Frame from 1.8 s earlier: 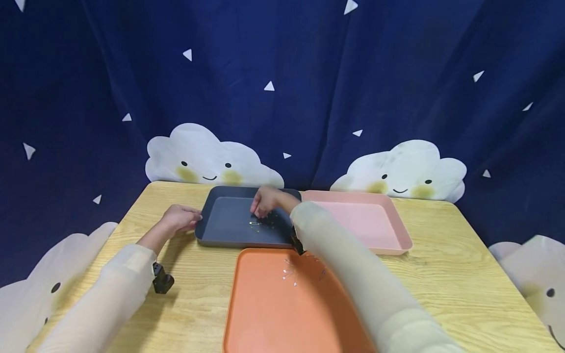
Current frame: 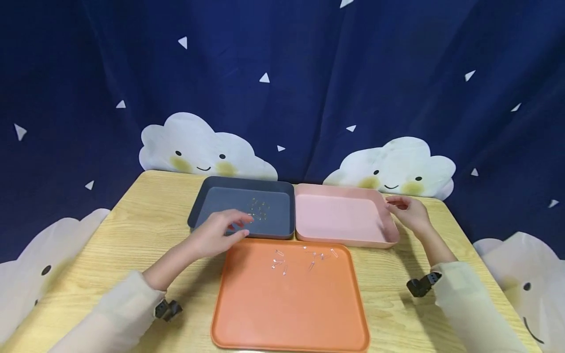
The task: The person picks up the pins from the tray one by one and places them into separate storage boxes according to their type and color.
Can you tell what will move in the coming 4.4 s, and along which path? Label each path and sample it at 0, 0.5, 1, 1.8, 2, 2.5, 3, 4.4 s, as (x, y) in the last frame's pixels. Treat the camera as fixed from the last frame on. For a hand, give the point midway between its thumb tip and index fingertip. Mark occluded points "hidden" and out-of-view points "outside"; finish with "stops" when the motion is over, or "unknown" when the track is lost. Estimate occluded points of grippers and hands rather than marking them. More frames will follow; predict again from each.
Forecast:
silver safety pin: (280, 253) (280, 253) (280, 253) (282, 258) (281, 258) (282, 260) (279, 260) (285, 265)
left hand: (253, 226) (270, 258) (272, 264) (284, 261) (282, 260) (282, 260) (278, 263) (284, 266)
right hand: (387, 203) (392, 212) (390, 216) stops

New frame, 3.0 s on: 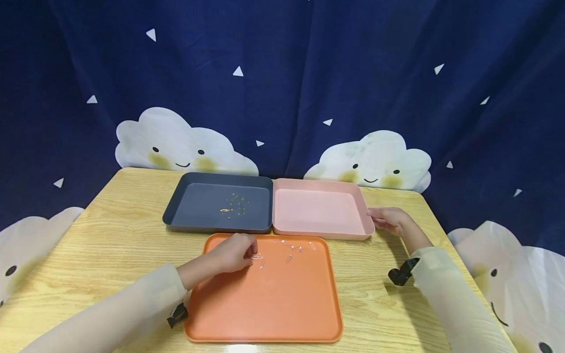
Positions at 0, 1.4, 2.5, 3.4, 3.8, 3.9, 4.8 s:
silver safety pin: (255, 255) (261, 259) (278, 230) (292, 205) (296, 205) (297, 206) (297, 211)
left hand: (255, 258) (260, 261) (283, 229) (296, 203) (300, 204) (300, 204) (279, 240)

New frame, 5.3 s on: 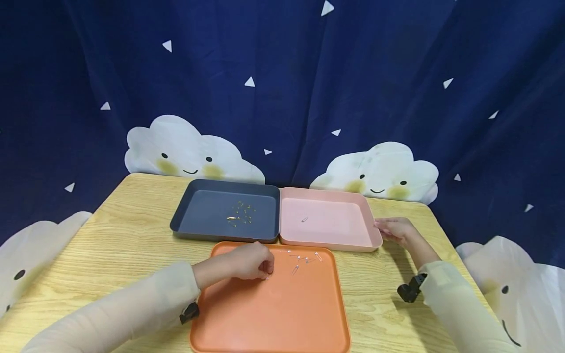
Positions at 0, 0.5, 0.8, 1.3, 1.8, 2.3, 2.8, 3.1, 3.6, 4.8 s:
silver safety pin: (267, 272) (266, 272) (266, 271) (267, 274) (274, 266) (278, 254) (289, 239) (301, 224) (305, 215) (299, 208)
left hand: (270, 275) (264, 272) (265, 273) (271, 275) (274, 268) (279, 258) (291, 242) (302, 230) (309, 212) (302, 205)

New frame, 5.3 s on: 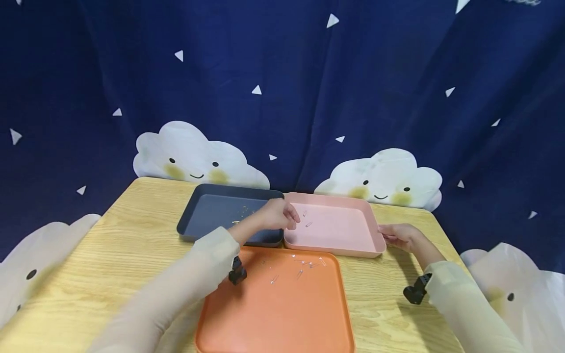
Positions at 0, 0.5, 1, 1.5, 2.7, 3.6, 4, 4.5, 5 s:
silver safety pin: hidden (275, 268) (270, 267) (268, 263) (282, 263) (305, 230) (307, 220) stops
left hand: (299, 227) (275, 266) (266, 269) (268, 263) (284, 262) (307, 232) (313, 217) (308, 212) (316, 214)

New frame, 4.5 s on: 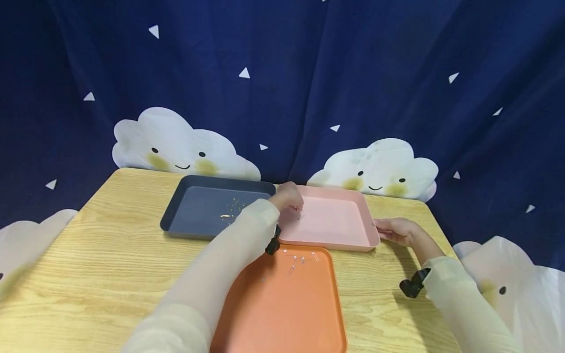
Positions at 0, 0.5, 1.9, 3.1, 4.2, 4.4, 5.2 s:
silver safety pin: (264, 275) (264, 275) (272, 274) (285, 246) (298, 209) (298, 210) hidden
left hand: (301, 206) (309, 209) (270, 271) (289, 247) (303, 206) (301, 206) (302, 222)

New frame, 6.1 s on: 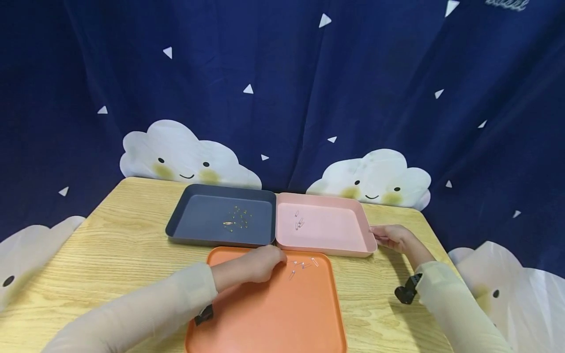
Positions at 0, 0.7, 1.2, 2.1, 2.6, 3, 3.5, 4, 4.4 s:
silver safety pin: (285, 261) (280, 264) (277, 273) (284, 273) (289, 252) (298, 226) (298, 212) (290, 214) (290, 219)
left hand: (280, 266) (277, 272) (273, 280) (287, 272) (292, 253) (301, 230) (302, 211) (289, 213) (292, 214)

